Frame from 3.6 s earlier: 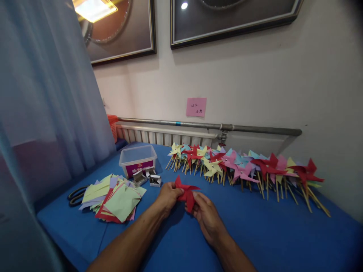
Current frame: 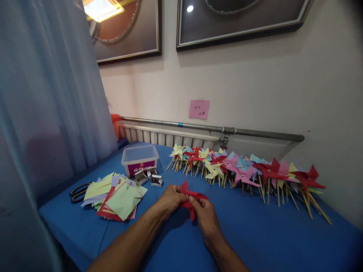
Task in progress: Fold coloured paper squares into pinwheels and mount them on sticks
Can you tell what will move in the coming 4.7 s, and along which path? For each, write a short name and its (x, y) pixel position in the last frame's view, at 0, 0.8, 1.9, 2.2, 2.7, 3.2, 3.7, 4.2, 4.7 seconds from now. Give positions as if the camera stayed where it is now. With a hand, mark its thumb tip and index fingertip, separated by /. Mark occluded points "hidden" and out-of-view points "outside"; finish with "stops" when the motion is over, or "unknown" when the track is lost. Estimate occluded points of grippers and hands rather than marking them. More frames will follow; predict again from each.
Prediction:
red paper pinwheel: (189, 199) (196, 196) (195, 195) (195, 195) (195, 197) (195, 196) (196, 195) (196, 196) (198, 192)
left hand: (193, 198)/(187, 198) (155, 179)/(156, 182) (157, 178)/(155, 179) (156, 179)/(155, 180) (154, 178)/(153, 180) (155, 175)/(155, 176) (174, 192)/(179, 194) (172, 192)/(174, 195) (196, 193)/(190, 194)
right hand: (188, 194)/(187, 203) (196, 191)/(196, 197) (195, 191)/(195, 196) (195, 190)/(196, 198) (195, 191)/(195, 197) (195, 192)/(195, 198) (195, 191)/(196, 197) (196, 191)/(197, 198) (199, 190)/(197, 195)

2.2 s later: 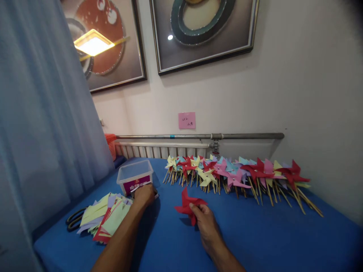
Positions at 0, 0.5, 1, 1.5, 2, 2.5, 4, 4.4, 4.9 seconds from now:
left hand: (152, 194)/(151, 195) (150, 194)/(150, 196) (150, 190)/(151, 191) (171, 206)/(176, 207) (168, 205)/(171, 208) (187, 203)/(182, 204) (186, 204)/(186, 206) stops

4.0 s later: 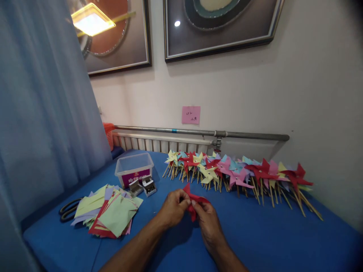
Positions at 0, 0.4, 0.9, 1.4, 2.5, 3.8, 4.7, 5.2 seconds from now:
left hand: (188, 201)/(188, 203) (187, 201)/(187, 203) (187, 201)/(187, 203) (187, 201)/(187, 201) (194, 203)/(188, 203) (177, 189)/(176, 191) (145, 156)/(139, 157) (142, 156)/(140, 160)
right hand: (190, 198)/(188, 200) (190, 199)/(189, 200) (189, 199)/(189, 201) (189, 199)/(189, 202) (189, 201)/(188, 201) (194, 198)/(196, 199) (188, 202)/(189, 203) (190, 200)/(191, 200)

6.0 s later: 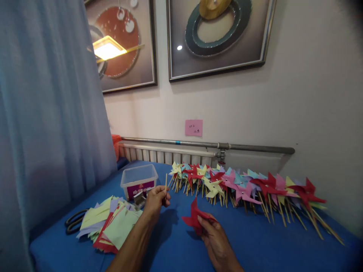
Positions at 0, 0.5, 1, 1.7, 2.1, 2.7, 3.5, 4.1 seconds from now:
thin wooden stick: (166, 186) (182, 206) (185, 215) hidden hidden hidden hidden hidden
left hand: (169, 189)/(169, 188) (183, 207)/(181, 211) (190, 217)/(188, 221) (189, 220)/(185, 223) (190, 220)/(185, 225) (193, 222)/(186, 225) (196, 224)/(190, 227) (196, 222)/(190, 226)

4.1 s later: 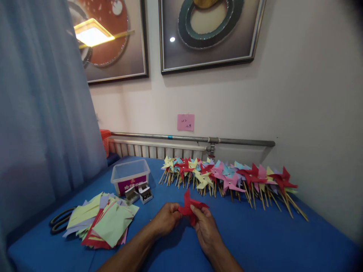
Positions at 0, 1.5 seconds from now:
red paper pinwheel: (190, 208) (185, 188)
left hand: (186, 213)/(181, 217) (172, 205)/(174, 208)
right hand: (189, 203)/(191, 204) (196, 198)/(198, 199)

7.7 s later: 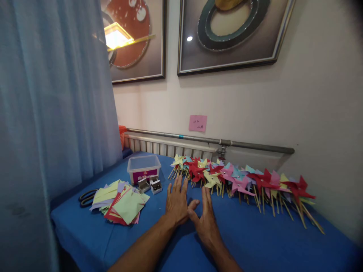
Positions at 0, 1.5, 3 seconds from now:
left hand: (194, 199)/(187, 179) (187, 199)/(188, 202) (124, 219)/(128, 221)
right hand: (187, 207)/(202, 187) (190, 206)/(192, 220) (183, 206)/(188, 220)

